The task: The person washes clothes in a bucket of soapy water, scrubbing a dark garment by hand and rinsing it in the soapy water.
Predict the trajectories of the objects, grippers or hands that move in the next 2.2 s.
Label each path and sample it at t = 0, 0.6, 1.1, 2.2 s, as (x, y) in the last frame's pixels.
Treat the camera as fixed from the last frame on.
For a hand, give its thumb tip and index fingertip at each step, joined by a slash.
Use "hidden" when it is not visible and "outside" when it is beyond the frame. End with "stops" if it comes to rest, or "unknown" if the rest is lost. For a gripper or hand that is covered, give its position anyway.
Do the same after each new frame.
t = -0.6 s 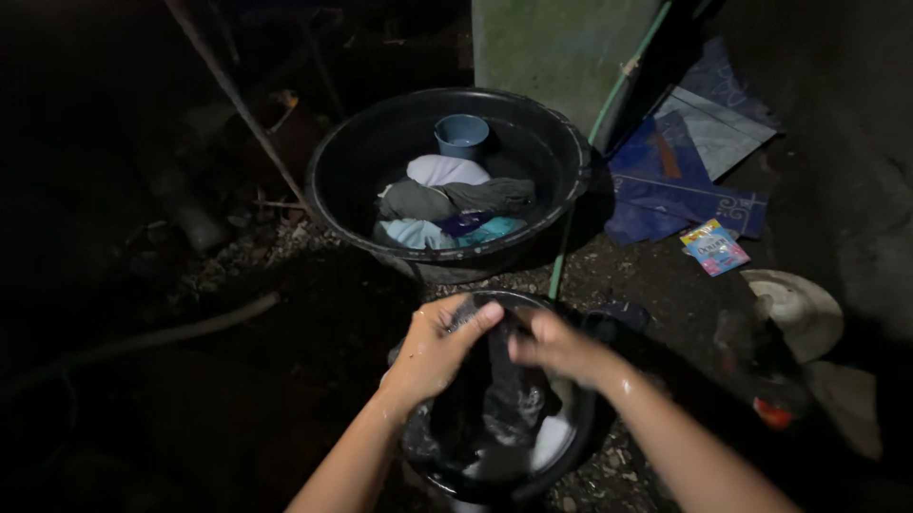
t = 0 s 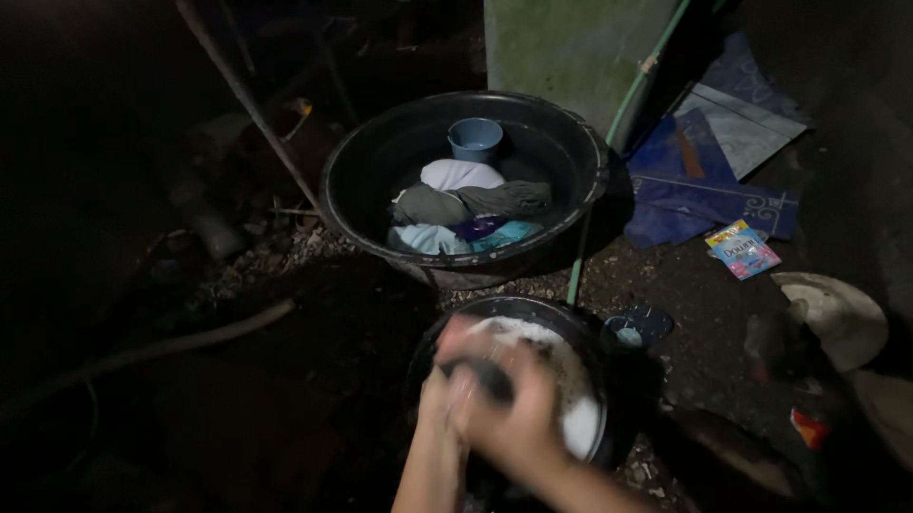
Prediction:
dark wet garment: (482, 379) (541, 393) (479, 356) (506, 373)
left hand: (446, 337)/(471, 332) (537, 363)/(500, 343) (487, 290)/(485, 277) (498, 289)/(512, 314)
right hand: (460, 386)/(460, 346) (535, 296)/(549, 312) (504, 410)/(513, 360) (530, 286)/(539, 299)

